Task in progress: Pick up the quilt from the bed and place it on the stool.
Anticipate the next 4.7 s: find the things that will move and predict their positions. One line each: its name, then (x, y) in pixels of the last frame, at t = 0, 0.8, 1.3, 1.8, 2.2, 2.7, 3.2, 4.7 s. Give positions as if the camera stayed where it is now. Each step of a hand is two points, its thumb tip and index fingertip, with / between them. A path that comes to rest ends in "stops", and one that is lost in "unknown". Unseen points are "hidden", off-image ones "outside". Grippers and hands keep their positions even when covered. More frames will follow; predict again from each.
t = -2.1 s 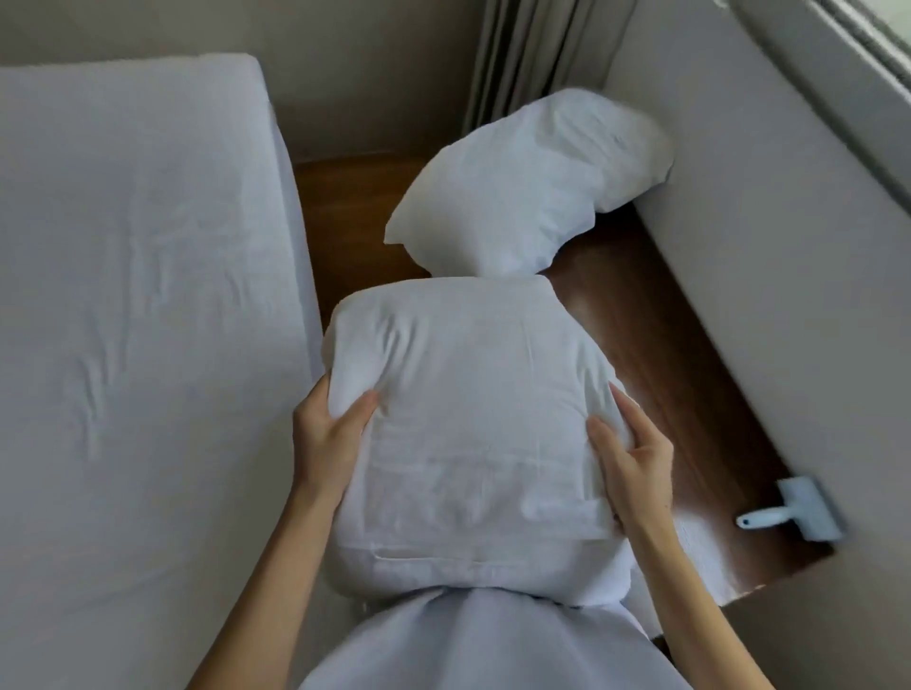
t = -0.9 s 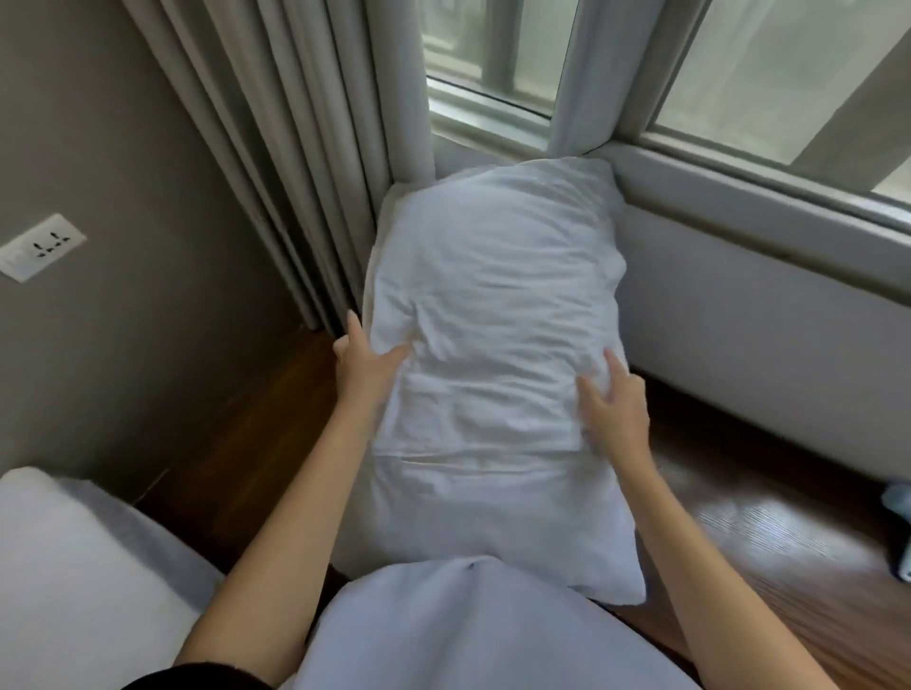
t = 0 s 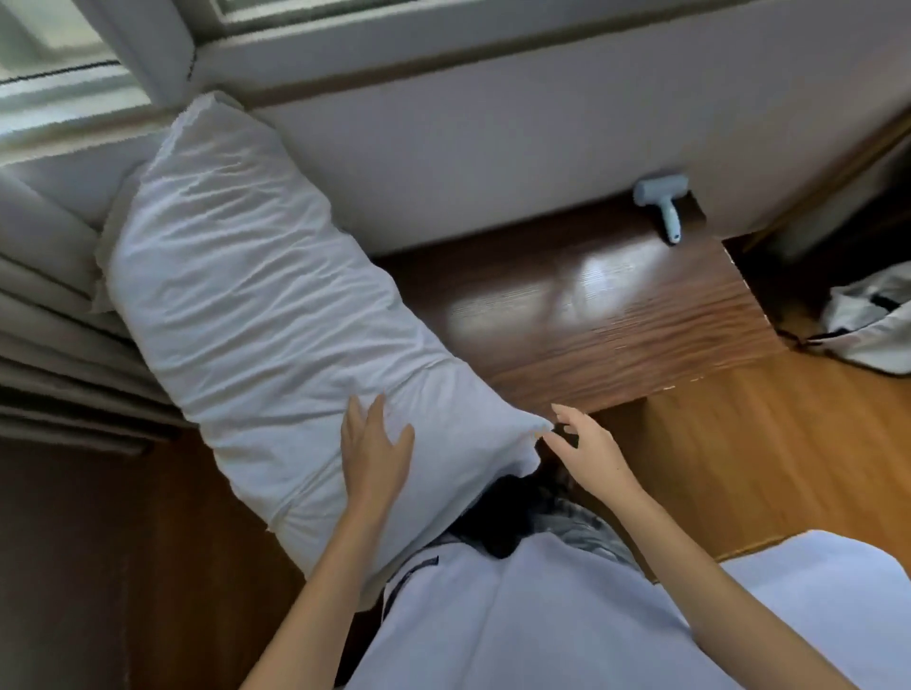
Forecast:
left hand: (405, 423)/(376, 392) outside outside outside outside outside unknown
right hand: (544, 430)/(553, 403) outside outside outside outside outside unknown

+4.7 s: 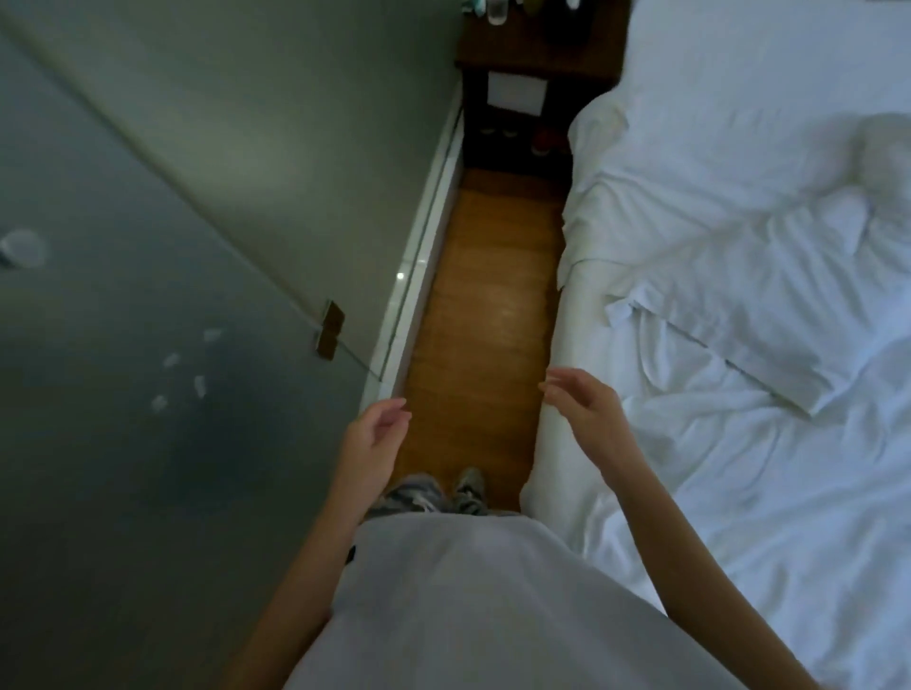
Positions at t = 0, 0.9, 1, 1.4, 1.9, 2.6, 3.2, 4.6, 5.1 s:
white quilt: (762, 384) (762, 384) (762, 384) (762, 384) (762, 384) (762, 384) (750, 431) (747, 220) (690, 232)
left hand: (407, 416)/(412, 401) (637, 132)/(646, 137) (660, 142)/(670, 144) (746, 217)/(760, 221) (811, 392)/(816, 402) (689, 475)/(712, 490) (693, 462)/(716, 476) outside (724, 56)/(728, 51)
right hand: (545, 387)/(542, 370) (665, 217)/(675, 214) (679, 226)/(691, 222) (786, 292)/(797, 291) (807, 470)/(810, 479) (698, 599)/(695, 673) (701, 574)/(695, 600) outside (776, 94)/(780, 114)

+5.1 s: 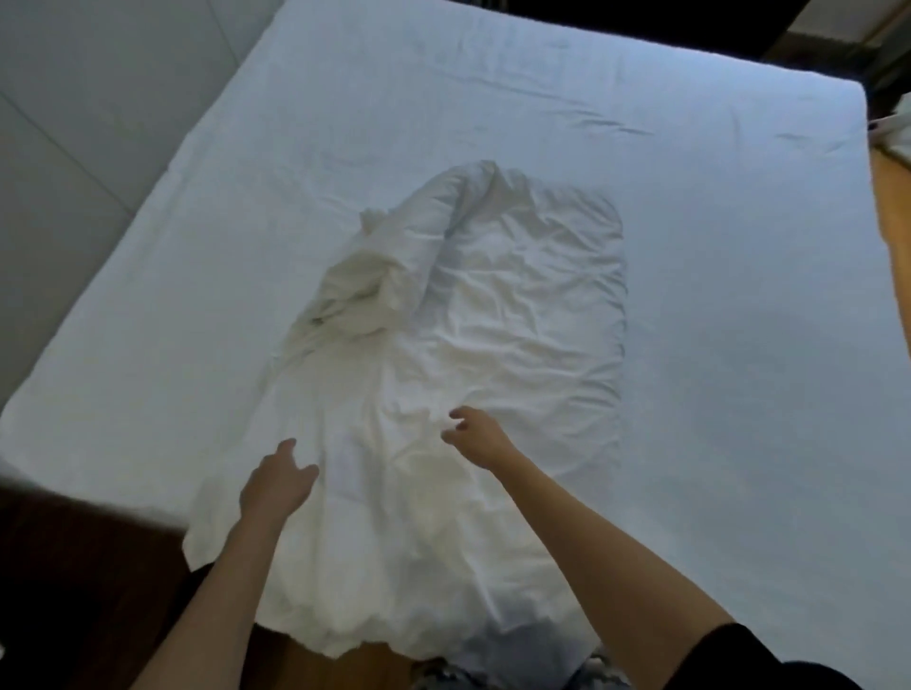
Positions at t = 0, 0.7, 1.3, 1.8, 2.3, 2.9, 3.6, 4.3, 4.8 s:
white quilt: (434, 427) (434, 427) (438, 373) (441, 359) (423, 399) (403, 468) (421, 485) (415, 449) (421, 452)
left hand: (314, 466)/(288, 442) (549, 317)/(527, 280) (544, 303)/(521, 280) (541, 302)/(523, 279) (478, 371)/(471, 358) (406, 443)/(376, 413) (326, 523)/(288, 508) (277, 557)/(254, 581) (278, 559)/(276, 565)
right hand: (440, 434)/(450, 415) (605, 316)/(620, 302) (585, 225)/(621, 227) (577, 234)/(595, 236) (572, 301)/(583, 302) (527, 663)/(499, 653) (367, 445)/(391, 377) (347, 495)/(372, 437) (367, 452)/(390, 380)

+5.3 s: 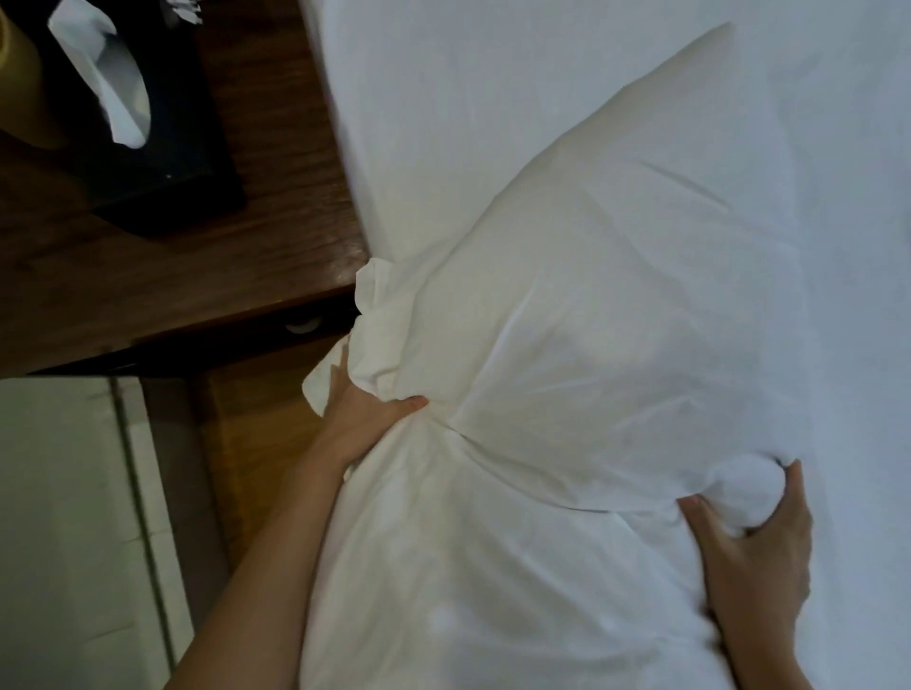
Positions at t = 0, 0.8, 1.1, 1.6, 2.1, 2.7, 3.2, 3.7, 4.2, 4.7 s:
white quilt: (555, 427) (560, 414) (553, 419) (618, 474) hidden hidden hidden hidden hidden hidden
left hand: (438, 396)/(374, 341) (454, 351)/(427, 298) (447, 362)/(440, 298) (525, 394)/(471, 382) unknown
right hand: (684, 499)/(788, 448) (667, 478)/(749, 448) (680, 476)/(734, 466) (824, 506)/(811, 548) unknown

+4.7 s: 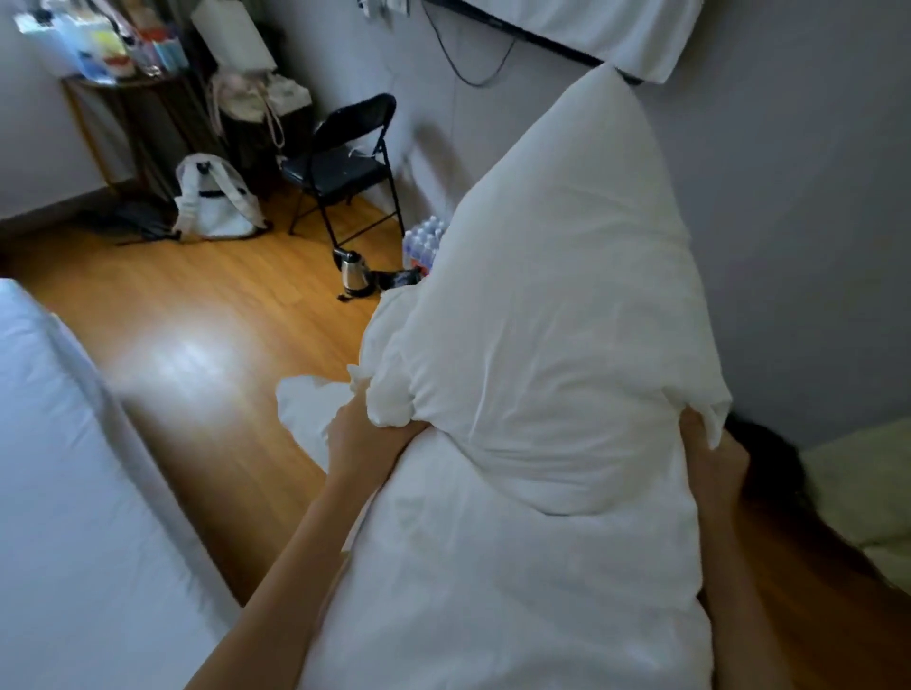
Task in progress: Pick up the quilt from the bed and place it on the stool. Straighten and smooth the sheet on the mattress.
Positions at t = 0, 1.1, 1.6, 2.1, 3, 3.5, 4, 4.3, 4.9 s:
white quilt: (541, 441) (226, 237) (126, 178) outside outside outside outside stops
left hand: (437, 396)/(403, 388) (59, 128)/(63, 172) outside outside outside outside outside outside outside
right hand: (683, 409)/(673, 420) (197, 88)/(211, 103) (77, 24)/(93, 34) outside outside outside outside outside outside

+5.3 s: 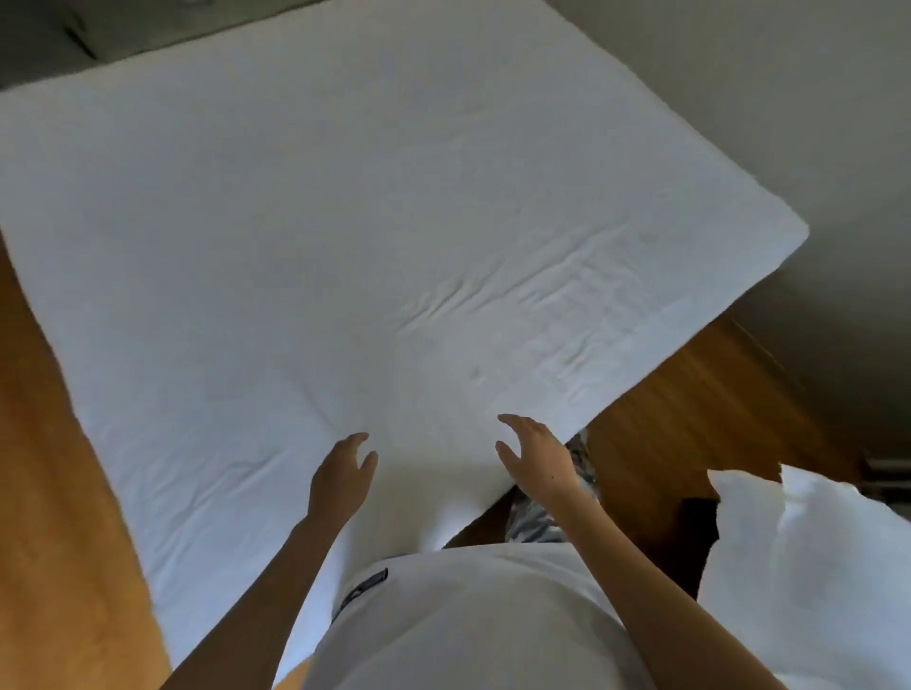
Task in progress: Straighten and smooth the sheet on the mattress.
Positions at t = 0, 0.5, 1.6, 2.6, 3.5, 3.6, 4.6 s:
white bed sheet: (356, 242) (356, 242) (495, 318) (498, 348) (493, 338) (498, 337) (615, 251)
left hand: (372, 454)/(366, 436) (569, 352)/(553, 345) (549, 393)/(530, 380) (549, 436)/(547, 439) (551, 457)/(550, 452) (554, 445)/(552, 445) (660, 348)/(652, 351)
right hand: (498, 438)/(501, 410) (632, 324)/(620, 316) (581, 417)/(560, 398) (590, 433)/(581, 414) (602, 436)/(595, 436) (598, 439)/(591, 438) (691, 324)/(685, 323)

